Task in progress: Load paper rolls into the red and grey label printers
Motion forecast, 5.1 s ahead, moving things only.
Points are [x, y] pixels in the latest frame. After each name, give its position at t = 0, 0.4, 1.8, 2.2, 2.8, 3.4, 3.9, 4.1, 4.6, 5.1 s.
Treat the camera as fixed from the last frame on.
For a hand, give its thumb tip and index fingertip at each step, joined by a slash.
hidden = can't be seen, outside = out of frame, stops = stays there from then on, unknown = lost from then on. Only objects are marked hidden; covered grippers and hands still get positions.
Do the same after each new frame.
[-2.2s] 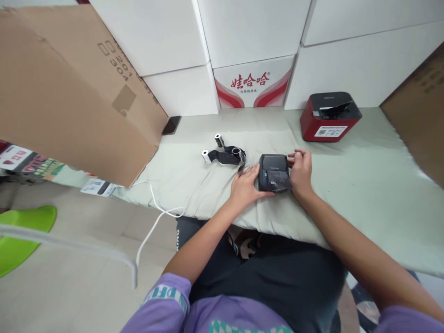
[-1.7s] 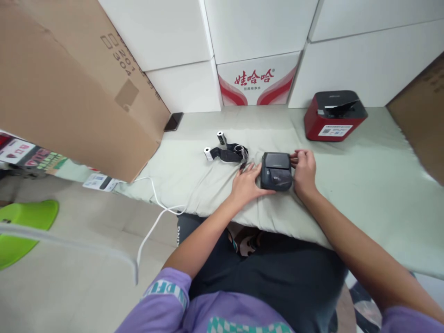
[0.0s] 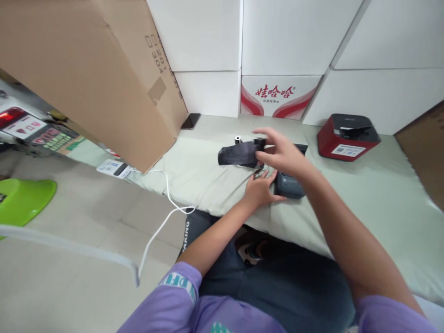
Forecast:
black paper roll with white end: [258, 148] [217, 165] stops
white paper roll with black tail: [225, 155] [225, 155] [267, 163] [273, 157] [294, 165] [291, 167] [290, 172] [290, 172] hidden hidden
left hand: [286, 198]/[277, 173] [275, 193]/[275, 172] unknown
right hand: [256, 155]/[252, 140] [216, 171]/[215, 162] [263, 174]/[263, 157] [274, 159]/[258, 157] [297, 168]/[292, 162] [290, 167]/[290, 164] [293, 160]/[292, 158] [304, 156]/[303, 151] [294, 171]/[297, 160] [296, 172]/[299, 163]

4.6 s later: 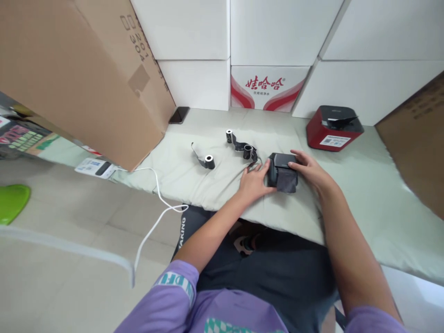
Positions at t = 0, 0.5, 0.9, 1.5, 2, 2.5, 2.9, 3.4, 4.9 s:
grey label printer: [283, 172] [284, 173] [339, 165] [358, 168] stops
red label printer: [334, 129] [334, 129] [334, 129] [334, 129] [331, 128] [295, 149] [293, 151] stops
left hand: [277, 187]/[271, 159] [276, 188]/[278, 163] [327, 181]/[331, 154] [351, 166]/[344, 142] [328, 126]/[326, 121] [288, 152]/[286, 142] [276, 148]/[281, 130] [277, 151]/[282, 130] [243, 131]/[242, 125]
right hand: [285, 163]/[288, 152] [287, 163]/[290, 155] [357, 152]/[347, 151] [389, 149]/[374, 149] [352, 117]/[348, 124] [316, 147]/[307, 149] [322, 140]/[316, 144] unknown

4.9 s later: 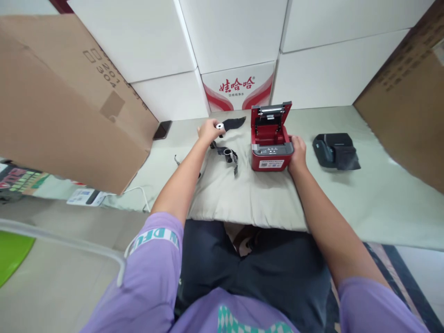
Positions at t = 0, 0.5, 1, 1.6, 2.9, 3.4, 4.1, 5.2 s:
glossy black paper roll: [213, 144] [213, 144] [210, 126] [245, 131] [267, 144] [269, 146] hidden hidden
slim white paper roll with black tail: [220, 128] [221, 137] stops
left hand: [223, 134]/[221, 129] [209, 137]/[211, 130] [208, 122]/[201, 113] [242, 123]/[238, 113] [281, 134]/[273, 144] [267, 125]/[264, 119] [254, 134]/[257, 134] [268, 170]/[271, 154]

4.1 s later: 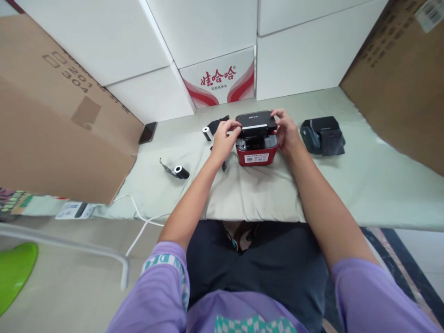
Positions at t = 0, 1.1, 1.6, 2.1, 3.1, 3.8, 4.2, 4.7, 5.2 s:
grey label printer: [322, 136] [322, 136] [322, 136] [322, 136] [248, 158] [249, 156] [250, 156] stops
red label printer: [257, 140] [257, 139] [278, 96] [300, 101] stops
left hand: [239, 127]/[241, 127] [256, 163]/[257, 146] [273, 121]/[285, 105] [301, 118]/[309, 100] [246, 174]/[241, 152] [249, 173]/[236, 151] [248, 171]/[239, 151] [246, 171]/[240, 149] [249, 171]/[242, 148]
right hand: [273, 112]/[271, 115] [270, 131]/[264, 134] [292, 89]/[287, 95] unknown

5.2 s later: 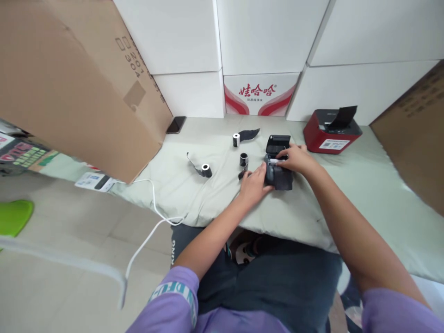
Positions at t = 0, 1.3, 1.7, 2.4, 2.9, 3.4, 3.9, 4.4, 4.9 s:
grey label printer: [278, 168] [276, 173] [281, 159] [278, 169] stops
white paper roll with black tail: [276, 162] [245, 128] [230, 146] stops
slim white paper roll with black tail: [237, 140] hidden hidden [256, 120] [281, 152] [278, 160] [277, 161] hidden hidden
left hand: [271, 185]/[269, 162] [275, 185]/[268, 163] [272, 185]/[268, 176] [276, 185]/[268, 162] [275, 185]/[269, 162] [274, 185]/[268, 162] [273, 185]/[266, 161] [274, 185]/[267, 160] [274, 185]/[272, 162]
right hand: [274, 164]/[276, 160] [244, 133]/[244, 121] [229, 151]/[227, 144] [256, 123]/[261, 124] [280, 156]/[286, 151] [281, 161]/[281, 157] [279, 153]/[284, 147] [282, 160]/[281, 152] [281, 161]/[279, 151]

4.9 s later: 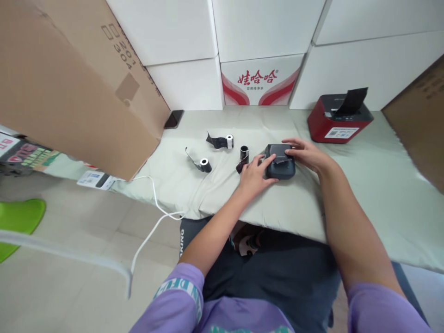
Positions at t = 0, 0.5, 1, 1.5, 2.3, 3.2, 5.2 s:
grey label printer: [280, 161] [281, 162] [305, 162] [357, 166] [291, 134] [288, 128] [288, 128]
red label printer: [339, 119] [339, 119] [339, 119] [339, 119] [339, 119] [344, 117] [290, 160]
left hand: [276, 178]/[274, 155] [275, 179]/[278, 161] [295, 182]/[303, 163] [340, 186]/[351, 168] [286, 148]/[280, 135] [337, 124]/[325, 114] [278, 178]/[275, 161]
right hand: [283, 153]/[281, 143] [281, 152]/[282, 145] [309, 149]/[308, 139] [359, 155]/[365, 150] [292, 124]/[293, 121] [340, 124]/[359, 110] [319, 138]/[315, 142]

